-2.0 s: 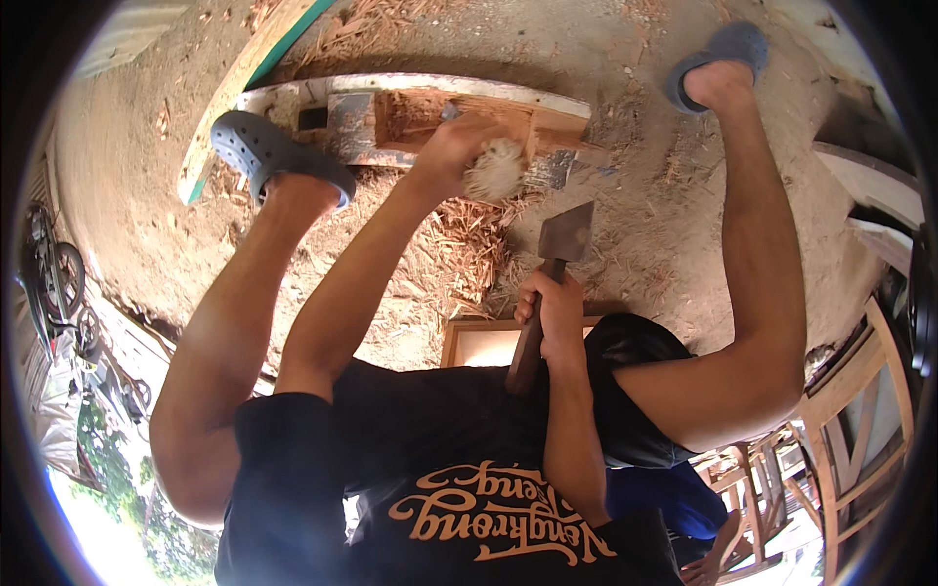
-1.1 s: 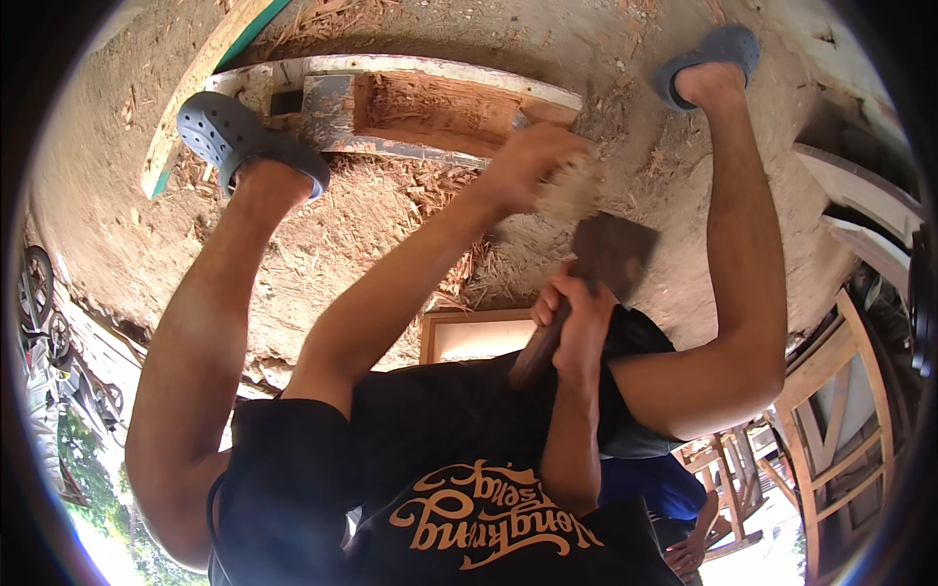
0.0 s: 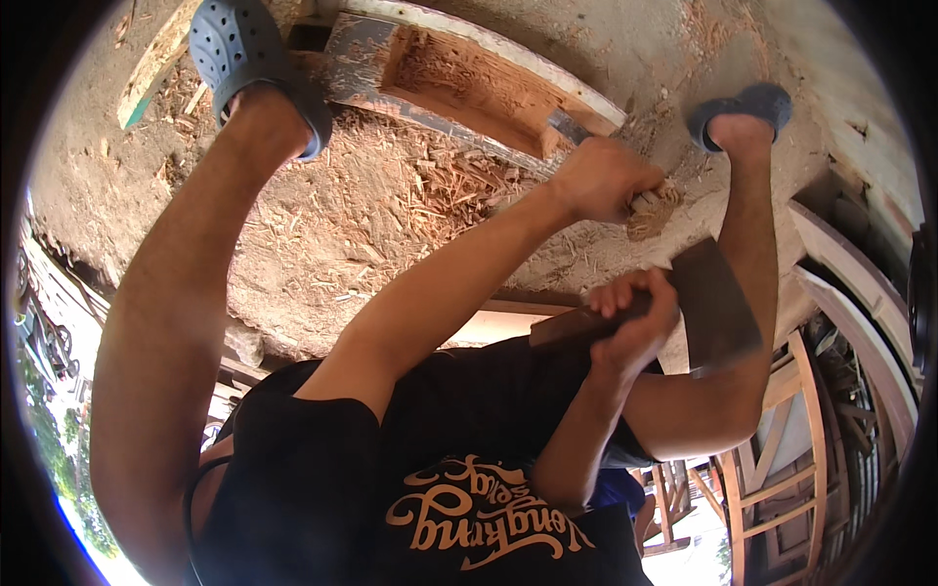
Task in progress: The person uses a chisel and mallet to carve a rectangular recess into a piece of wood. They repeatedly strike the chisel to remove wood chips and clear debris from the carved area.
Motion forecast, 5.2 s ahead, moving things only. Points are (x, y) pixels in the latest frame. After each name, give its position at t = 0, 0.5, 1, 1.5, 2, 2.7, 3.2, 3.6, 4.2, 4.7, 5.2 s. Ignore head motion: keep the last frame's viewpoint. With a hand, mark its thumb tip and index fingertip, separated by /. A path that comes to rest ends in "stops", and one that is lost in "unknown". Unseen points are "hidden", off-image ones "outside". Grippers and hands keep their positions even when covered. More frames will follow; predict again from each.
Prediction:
chisel with frayed wooden handle: (607, 170) (605, 174) (596, 168) (603, 168) (581, 158) (616, 165) (613, 164) (609, 162) (596, 154) (594, 152) (601, 157)
hatchet with wooden handle: (671, 309) (648, 291) (648, 294) (660, 305) (633, 275) (664, 306) (675, 303) (672, 296) (657, 291) (659, 288) (640, 270)
right hand: (651, 266)/(632, 285) (644, 269)/(630, 283) (638, 270)/(625, 280) (642, 264)/(631, 276) (628, 259)/(620, 273) (643, 276)/(637, 278) (658, 254)/(646, 272) (655, 258)/(646, 266) (647, 256)/(642, 266) (638, 244)/(634, 255) (635, 242)/(632, 252)

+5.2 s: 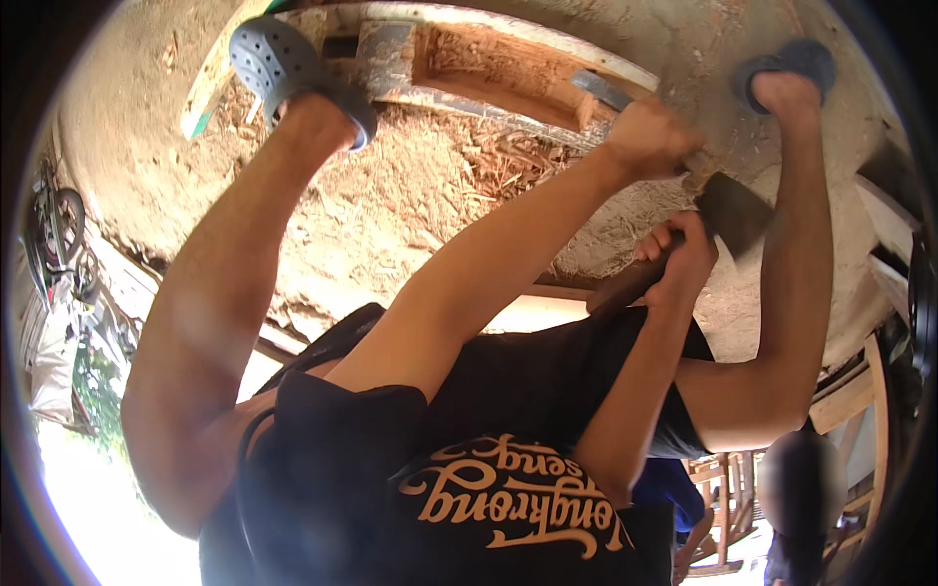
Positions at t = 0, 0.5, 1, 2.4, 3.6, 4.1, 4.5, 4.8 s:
chisel with frayed wooden handle: (642, 127) (600, 122) (596, 79) (458, 48) (531, 122) (590, 126) (612, 148) (610, 129)
hatchet with wooden handle: (692, 243) (618, 281) (550, 273) (533, 259) (520, 256) (545, 270) (652, 319) (663, 320)
left hand: (682, 158)/(681, 147) (624, 151)/(645, 143) (605, 96)/(612, 70) (473, 38)/(487, 33) (571, 128)/(574, 114) (602, 138)/(613, 109) (604, 148)/(631, 133) (604, 137)/(621, 115)
right hand: (683, 213)/(681, 224) (614, 250)/(612, 270) (542, 248)/(539, 261) (523, 236)/(523, 251) (505, 236)/(506, 243) (533, 249)/(533, 258) (627, 301)/(629, 291) (642, 297)/(638, 288)

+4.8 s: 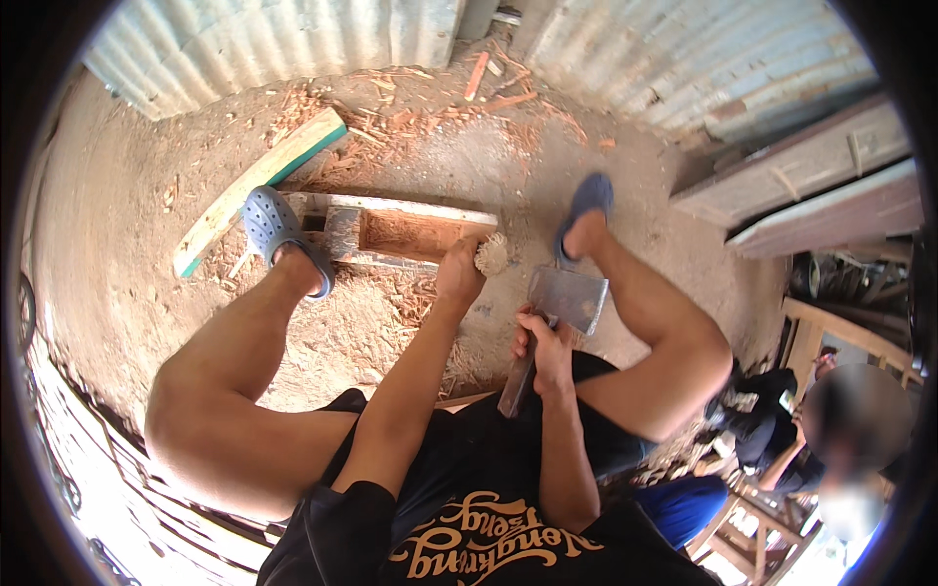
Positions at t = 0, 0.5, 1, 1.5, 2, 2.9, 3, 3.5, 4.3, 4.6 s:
hatchet with wooden handle: (545, 325) (521, 315) (530, 307) (538, 302) (553, 308) (560, 314) (549, 306) (547, 304) (561, 300) (566, 292)
left hand: (479, 261)/(484, 243) (502, 262)/(491, 255) (516, 262)/(511, 254) (517, 254)/(511, 248) (517, 260)/(516, 252) (523, 260)/(519, 255) stops
right hand: (524, 316)/(522, 315) (503, 299)/(506, 317) (515, 293)/(514, 311) (520, 288)/(520, 306) (527, 286)/(528, 304) (530, 293)/(533, 304) (527, 295)/(531, 306) (525, 296)/(529, 308) (534, 288)/(538, 299) (538, 282)/(543, 286)

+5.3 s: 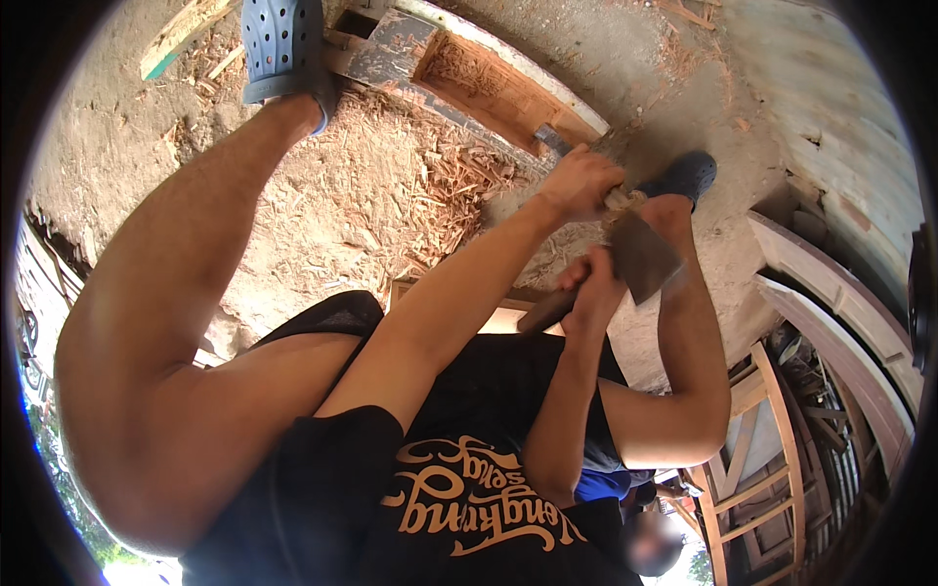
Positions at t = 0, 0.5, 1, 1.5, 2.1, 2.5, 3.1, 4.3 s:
hatchet with wooden handle: (613, 274) (621, 286) (652, 298) (642, 287) (632, 282) (659, 288) (630, 279) (639, 263)
left hand: (605, 199)/(608, 191) (598, 207)/(601, 197) (609, 195)/(615, 185) (609, 196)/(612, 184) (620, 185)/(619, 175) (615, 188)/(616, 177) (606, 194)/(608, 185) (620, 187)/(620, 175)
right hand: (609, 251)/(603, 265) (598, 258)/(594, 270) (628, 256)/(625, 262) (626, 245)/(621, 256) (614, 258)/(608, 260) (645, 251)/(635, 261) (614, 243)/(610, 254) (635, 234)/(632, 245)

